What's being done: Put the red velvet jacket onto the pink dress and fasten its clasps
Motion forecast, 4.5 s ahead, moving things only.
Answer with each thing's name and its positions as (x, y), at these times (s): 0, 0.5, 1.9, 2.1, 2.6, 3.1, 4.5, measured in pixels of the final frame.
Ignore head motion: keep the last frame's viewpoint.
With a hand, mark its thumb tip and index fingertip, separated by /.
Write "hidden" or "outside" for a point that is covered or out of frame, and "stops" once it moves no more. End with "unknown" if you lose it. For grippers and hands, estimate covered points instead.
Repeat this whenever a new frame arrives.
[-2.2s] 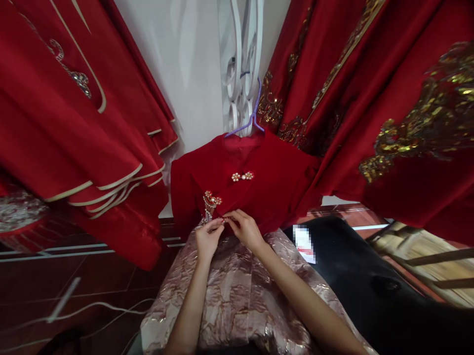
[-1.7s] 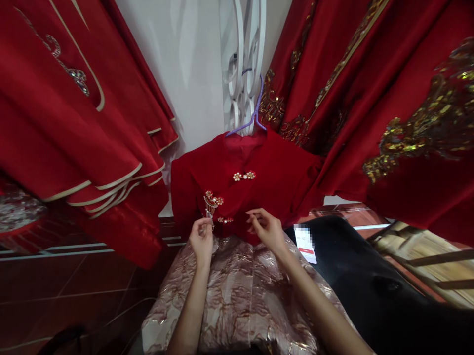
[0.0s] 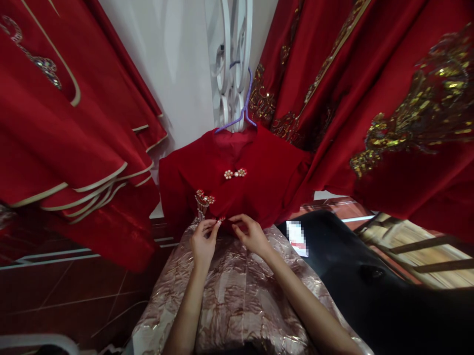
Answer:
red velvet jacket: (233, 184) (233, 185) (233, 185) (233, 184) (234, 186) (235, 187) (242, 185)
left hand: (219, 224)/(216, 223) (219, 223)/(215, 223) (225, 226)/(221, 226) (234, 233)/(230, 232) (206, 208)/(207, 205) (211, 199)/(209, 198) (241, 174)/(242, 173)
right hand: (234, 226)/(230, 221) (234, 226)/(231, 221) (233, 231)/(231, 217) (232, 238)/(232, 222) (235, 239)/(236, 230) (235, 243)/(236, 235) (233, 246)/(237, 242)

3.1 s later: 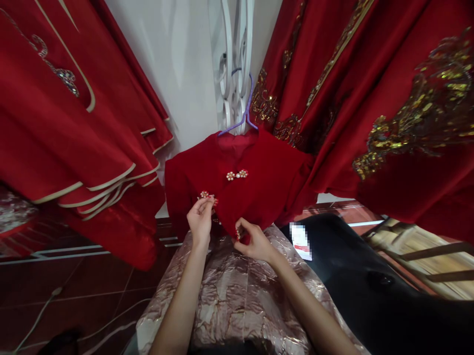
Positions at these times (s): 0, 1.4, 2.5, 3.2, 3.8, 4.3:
red velvet jacket: (236, 187) (243, 186) (241, 179) (242, 160) (241, 159) (181, 185)
pink brocade dress: (236, 290) (236, 290) (236, 290) (236, 290) (236, 290) (251, 274)
left hand: (213, 199)/(211, 198) (242, 175)/(243, 174) (215, 176)/(212, 153) (185, 186)/(189, 157) (175, 148)/(178, 146) (164, 148)/(168, 152)
right hand: (236, 243)/(237, 235) (234, 245)/(238, 242) (219, 188)/(233, 167) (278, 172)/(296, 147) (303, 139)/(302, 153) (294, 150)/(294, 159)

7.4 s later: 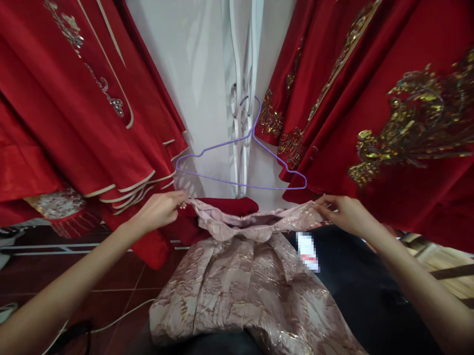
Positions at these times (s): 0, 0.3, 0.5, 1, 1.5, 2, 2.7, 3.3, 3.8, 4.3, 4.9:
red velvet jacket: (187, 222) (222, 223) (232, 219) (233, 225) (234, 226) (240, 225) (217, 208) (196, 206) (197, 206) (194, 210) (201, 200)
pink brocade dress: (248, 273) (247, 279) (250, 275) (251, 280) (252, 281) (254, 280) (252, 265) stops
purple hanger: (252, 133) (252, 133) (252, 133) (252, 133) (252, 133) (252, 133) (262, 131) (264, 130) (263, 129) (263, 130) (260, 131)
left hand: (171, 205)/(187, 199) (218, 212)/(238, 216) (241, 199)/(259, 202) (237, 206)/(254, 209) (242, 207)/(259, 209) (253, 206)/(269, 207) (223, 183)/(238, 180) (185, 183)/(193, 182) (191, 181)/(192, 181) (182, 188)/(190, 187) (194, 175)/(204, 173)
right hand: (314, 207)/(312, 209) (319, 196)/(316, 195) (320, 194)/(316, 193) (345, 191)/(344, 191) (329, 178)/(327, 177) (312, 158)/(308, 158) (309, 156)/(307, 163) (312, 153)/(311, 163) (311, 153)/(311, 164) (313, 153)/(314, 164) (299, 159)/(296, 169)

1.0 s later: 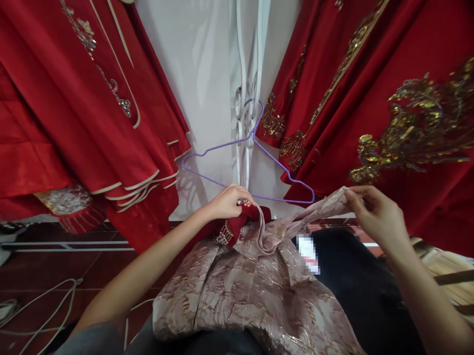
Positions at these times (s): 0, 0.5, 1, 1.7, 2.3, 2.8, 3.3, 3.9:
red velvet jacket: (236, 225) (236, 226) (242, 225) (220, 208) (199, 206) (200, 206) (196, 210) (203, 200)
pink brocade dress: (252, 280) (252, 281) (255, 279) (254, 265) stops
purple hanger: (253, 135) (253, 135) (253, 135) (265, 134) (266, 133) (266, 132) (266, 133) (262, 134)
left hand: (239, 207)/(256, 210) (244, 208)/(261, 210) (255, 206)/(271, 207) (226, 184)/(241, 181) (189, 183)/(196, 182) (194, 181)/(195, 181) (185, 188)/(193, 187) (198, 175)/(207, 173)
right hand: (346, 194)/(345, 194) (330, 180)/(328, 179) (314, 160)/(310, 161) (311, 159)/(308, 166) (314, 156)/(313, 166) (313, 156)/(313, 166) (314, 156)/(316, 167) (301, 162)/(298, 171)

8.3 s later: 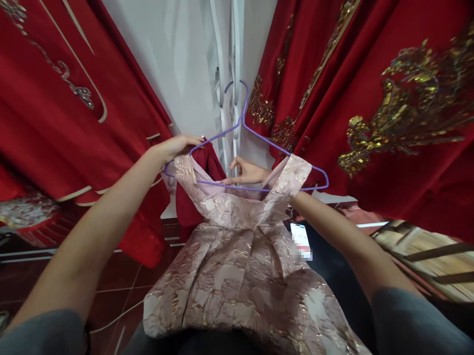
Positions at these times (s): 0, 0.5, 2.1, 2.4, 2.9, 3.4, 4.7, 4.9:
red velvet jacket: hidden (194, 181) (241, 173) (246, 172) (241, 165) (238, 170) (237, 191) (237, 193)
pink brocade dress: (239, 260) (238, 260) (233, 295) stops
right hand: (228, 181)/(230, 171) (244, 188)/(249, 184) (300, 156)/(300, 157) (321, 155)/(310, 155) (326, 174)/(322, 157) (280, 166)/(286, 162) (238, 179)/(241, 177) (237, 177)/(239, 176)

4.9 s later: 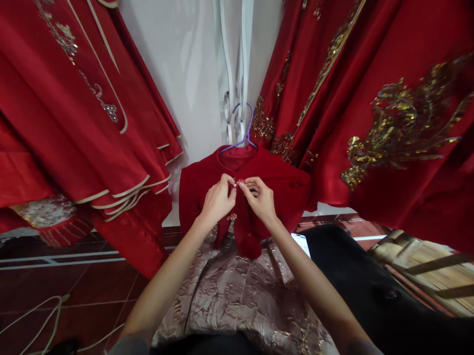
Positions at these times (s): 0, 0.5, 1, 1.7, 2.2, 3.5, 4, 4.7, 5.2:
left hand: (234, 189)/(235, 184) (233, 188)/(236, 186) (236, 190)/(238, 187) (240, 192)/(238, 191) (241, 191)/(237, 190) (237, 187)/(242, 192) (209, 205)/(221, 203) (214, 209)/(205, 206) (214, 205)/(210, 203)
right hand: (242, 184)/(244, 183) (243, 185)/(244, 184) (242, 186)/(245, 184) (243, 184)/(244, 185) (242, 188)/(244, 184) (267, 213)/(266, 198) (232, 221)/(232, 213) (223, 213)/(226, 210) (218, 204)/(218, 203)

